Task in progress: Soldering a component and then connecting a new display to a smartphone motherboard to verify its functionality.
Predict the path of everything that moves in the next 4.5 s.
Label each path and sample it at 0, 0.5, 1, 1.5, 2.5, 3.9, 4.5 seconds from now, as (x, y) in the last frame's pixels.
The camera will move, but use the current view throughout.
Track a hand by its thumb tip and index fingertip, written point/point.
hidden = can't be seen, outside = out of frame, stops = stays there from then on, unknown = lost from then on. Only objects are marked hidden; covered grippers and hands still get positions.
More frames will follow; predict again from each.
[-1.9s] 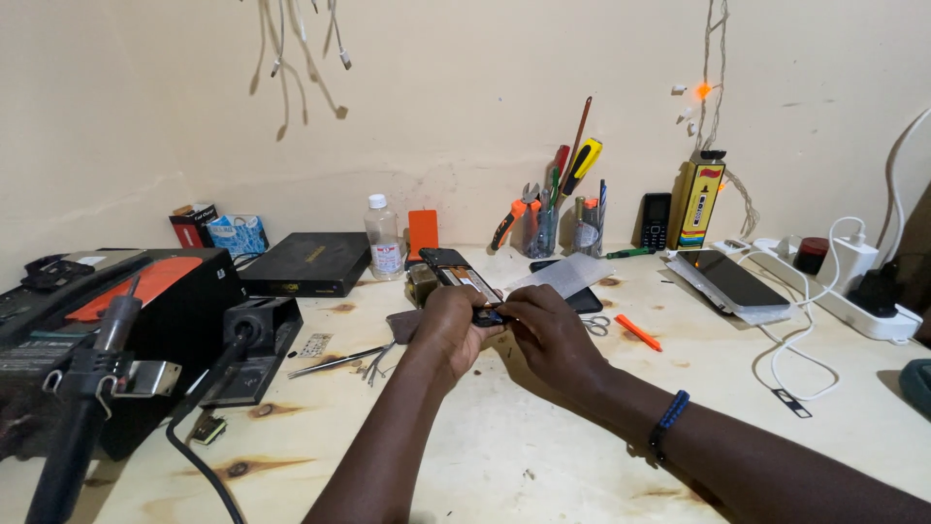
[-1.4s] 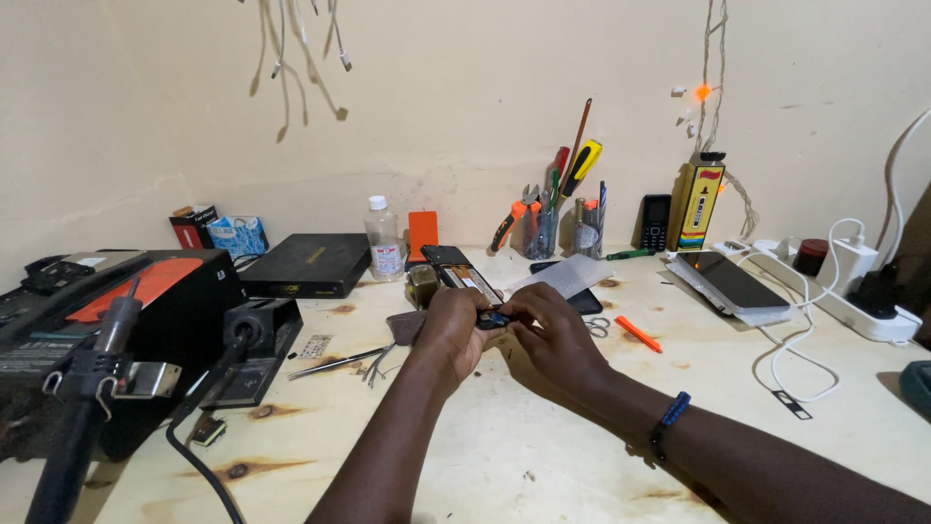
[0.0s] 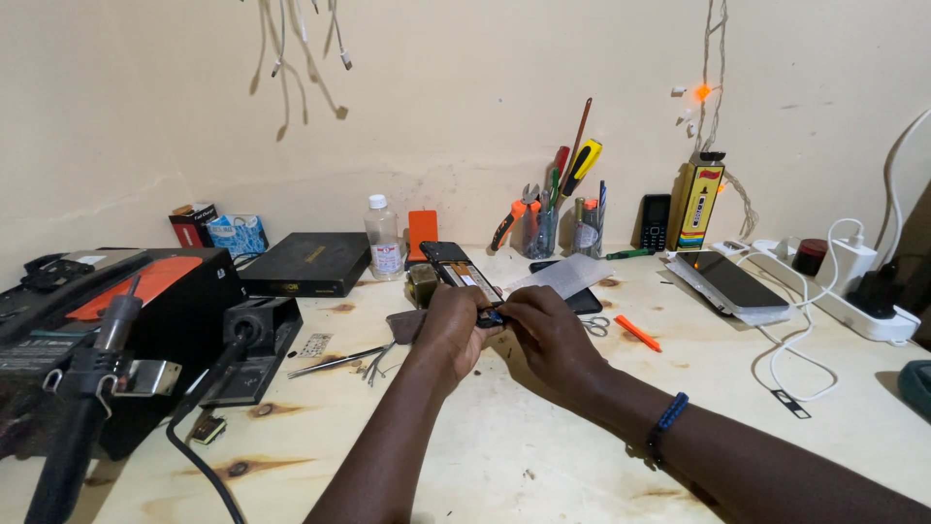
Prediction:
black smartphone with open back: (461, 278) (464, 276) (462, 274) (464, 269) (466, 275) (444, 258) (448, 261)
left hand: (487, 300)/(469, 286) (491, 299)/(470, 284) (490, 295)/(474, 277) (492, 291)/(474, 277) (487, 288)/(475, 281) (504, 270)/(481, 271) (504, 279)/(485, 279)
right hand: (512, 321)/(499, 311) (511, 319)/(500, 314) (515, 313)/(508, 295) (517, 319)/(501, 304) (514, 312)/(508, 296) (593, 273)/(589, 266) (784, 282)/(783, 288)

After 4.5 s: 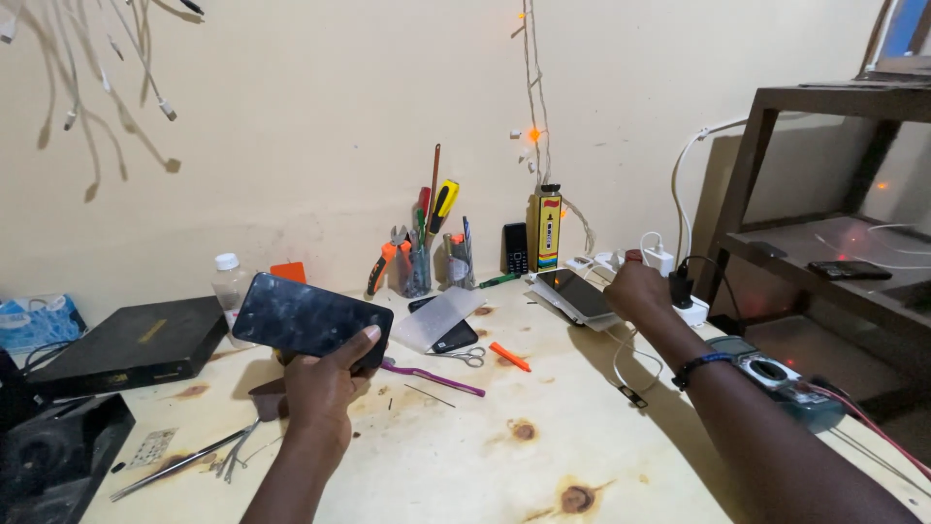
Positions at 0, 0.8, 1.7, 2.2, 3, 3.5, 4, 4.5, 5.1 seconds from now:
black smartphone with open back: (313, 320) (313, 322) (311, 319) (310, 318) (309, 321) (304, 325) (307, 322) (314, 328) (335, 335)
phone display on white packaging: (575, 295) (560, 292) (512, 304) (523, 317) stops
white charging cable: (628, 349) (628, 349) (628, 349) (634, 289) (633, 290) (631, 293) (592, 310) (569, 329) (571, 330)
right hand: (622, 290)/(622, 296) (561, 301)/(581, 296) (509, 325)/(522, 318) (605, 322)/(607, 323) (595, 321)/(594, 322) (578, 329)/(586, 334) (471, 329)/(460, 322) (417, 389)/(402, 362) (410, 359)/(415, 354)

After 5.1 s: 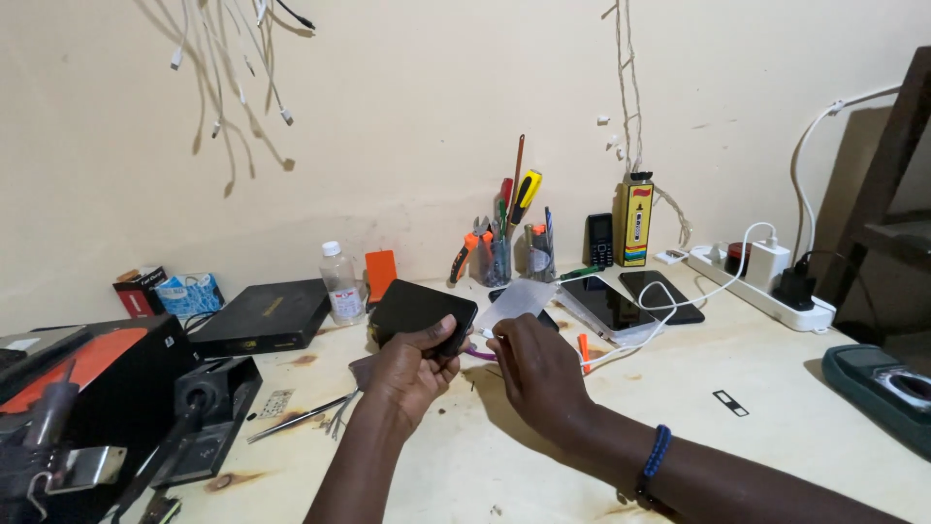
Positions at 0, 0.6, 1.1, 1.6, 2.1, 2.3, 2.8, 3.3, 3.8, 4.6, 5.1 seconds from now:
black smartphone with open back: (423, 316) (440, 328) (438, 318) (430, 308) (431, 304) (431, 304) (437, 306) (426, 302) (422, 301) (402, 301) (402, 301)
left hand: (453, 320)/(454, 321) (459, 326)/(449, 331) (464, 323)/(463, 330) (469, 323)/(457, 317) (472, 323)/(457, 313) (476, 323)/(457, 312) (484, 323)/(462, 314) (474, 320)/(454, 319) (472, 321)/(456, 309) (454, 315)/(435, 310) (453, 314)/(436, 307)
right hand: (492, 343)/(497, 338) (485, 351)/(490, 347) (488, 353)/(492, 349) (492, 353)/(496, 349) (499, 350)/(499, 347) (499, 348)/(500, 347) (504, 349)/(501, 341) (450, 453)/(465, 445) (438, 446)/(456, 442) (437, 432)/(452, 435) (437, 432)/(439, 432)

